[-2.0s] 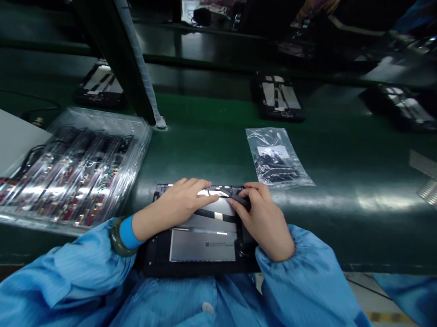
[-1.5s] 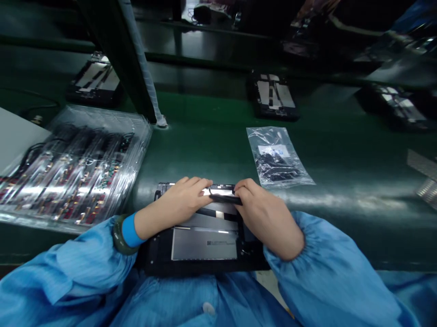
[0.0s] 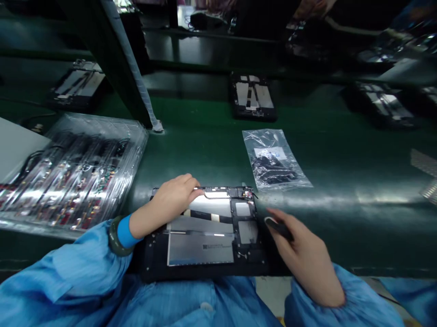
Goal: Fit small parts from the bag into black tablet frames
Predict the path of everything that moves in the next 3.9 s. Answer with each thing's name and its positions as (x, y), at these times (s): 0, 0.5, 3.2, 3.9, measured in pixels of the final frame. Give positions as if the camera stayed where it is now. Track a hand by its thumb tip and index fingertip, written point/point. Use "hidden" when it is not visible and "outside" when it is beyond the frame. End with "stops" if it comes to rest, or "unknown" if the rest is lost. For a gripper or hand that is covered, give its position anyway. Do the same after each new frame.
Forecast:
black tablet frame: (205, 233) (135, 155) hidden (89, 82)
black tablet frame: (253, 96) (253, 96) hidden (196, 94)
black tweezers: (279, 227) (278, 250) hidden hidden
left hand: (202, 191)/(196, 189) (198, 177)/(208, 204) (172, 179)/(172, 165) (194, 202)/(201, 187)
right hand: (267, 223)/(262, 211) (262, 252)/(244, 233) unknown

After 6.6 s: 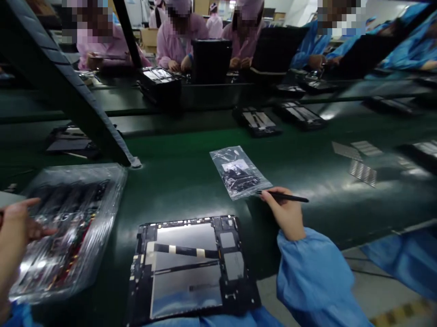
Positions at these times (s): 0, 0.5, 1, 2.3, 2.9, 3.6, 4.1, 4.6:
black tweezers: (285, 196) (281, 195) (281, 195) (199, 206) (209, 205) (167, 253) outside (55, 214)
right hand: (262, 192)/(267, 191) (261, 191)/(264, 190) (261, 190)/(264, 190) (188, 206)/(193, 211) (190, 212)/(197, 213) (175, 230)/(175, 228) outside (23, 251)/(51, 238)

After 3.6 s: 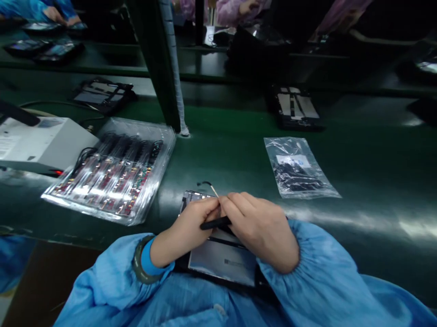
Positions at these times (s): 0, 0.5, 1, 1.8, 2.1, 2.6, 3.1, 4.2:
black tablet frame: (222, 250) (222, 250) (222, 250) (222, 250) (222, 250) (222, 250) (223, 242) (222, 241)
black tweezers: (216, 223) (19, 233) (135, 156) (193, 227) (209, 230) (258, 223) hidden hidden
thin black flex cable with small board: (214, 192) hidden hidden (187, 198) (191, 203) hidden hidden (245, 214)
right hand: (229, 205)/(225, 203) (20, 256)/(32, 265) (110, 180)/(126, 176) (195, 208)/(191, 204) (203, 213)/(198, 214) (260, 214)/(248, 198) (243, 219)/(235, 208) (257, 227)/(248, 216)

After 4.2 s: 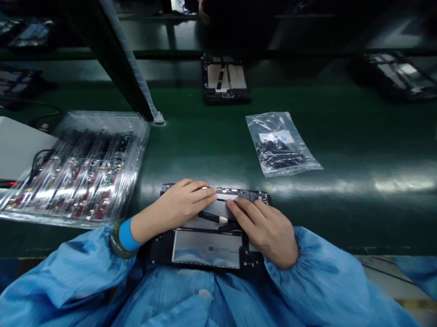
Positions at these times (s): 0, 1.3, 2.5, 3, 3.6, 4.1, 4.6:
black tablet frame: (208, 229) (212, 230) (215, 234) (217, 235) (226, 215) (167, 178) (171, 176)
black foam pad: hidden hidden hidden hidden (228, 281) (230, 246) (232, 244)
black tweezers: hidden (292, 233) (299, 227) (299, 226) (310, 229) (297, 245) (297, 256)
thin black flex cable with small board: (227, 200) (223, 199) (223, 199) (223, 199) (219, 183) hidden hidden
left hand: (204, 203)/(217, 197) (209, 188)/(199, 191) (212, 185)/(197, 192) (212, 185)/(197, 191) (205, 173)/(190, 183) (207, 200)/(199, 205) (207, 200)/(199, 208)
right hand: (239, 212)/(230, 201) (273, 223)/(267, 220) (278, 219)/(272, 220) (278, 218)/(271, 219) (285, 223)/(276, 217) (281, 248)/(256, 221) (289, 265)/(254, 236)

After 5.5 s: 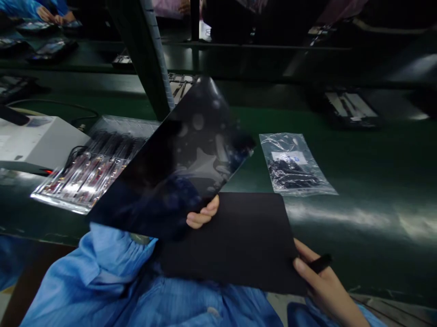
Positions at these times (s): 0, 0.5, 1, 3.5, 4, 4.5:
black tablet frame: (176, 168) (229, 238) (259, 137) (191, 100) stops
black foam pad: (236, 241) (273, 281) (252, 163) hidden hidden hidden
black tweezers: (319, 264) (320, 259) (326, 173) (20, 277) (391, 235) (351, 210)
thin black flex cable with small board: hidden hidden hidden (185, 179) (182, 192) (191, 187)
left hand: (210, 191)/(209, 209) (215, 187)/(208, 189) (123, 180)/(124, 177) (192, 186)/(190, 187) (195, 196)/(194, 192) (207, 200)/(202, 194)
right hand: (291, 256)/(271, 238) (289, 251)/(281, 227) (303, 155)/(304, 162) outside/(22, 298) (419, 220)/(353, 214) (328, 198)/(328, 194)

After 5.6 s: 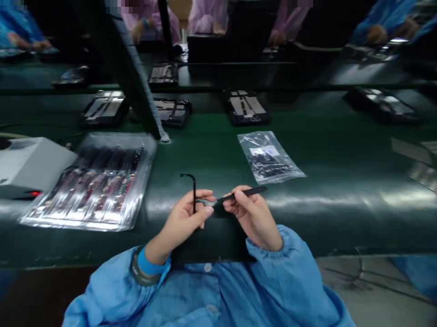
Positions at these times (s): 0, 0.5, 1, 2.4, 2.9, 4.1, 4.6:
black tweezers: (242, 193) (166, 198) outside (105, 208) (201, 189) (288, 170) (339, 166)
thin black flex cable with small board: (195, 193) (139, 197) hidden (139, 195) (156, 190) (187, 175) hidden
left hand: (212, 207)/(210, 193) (148, 198)/(162, 196) (169, 200)/(166, 200) (144, 189)/(154, 192) (165, 188)/(171, 190) (200, 180)/(202, 174) (199, 110)/(203, 113)
right hand: (236, 192)/(233, 193) (168, 194)/(167, 196) outside (102, 200)/(107, 200) (198, 184)/(197, 185) (290, 164)/(290, 166) (336, 166)/(339, 162)

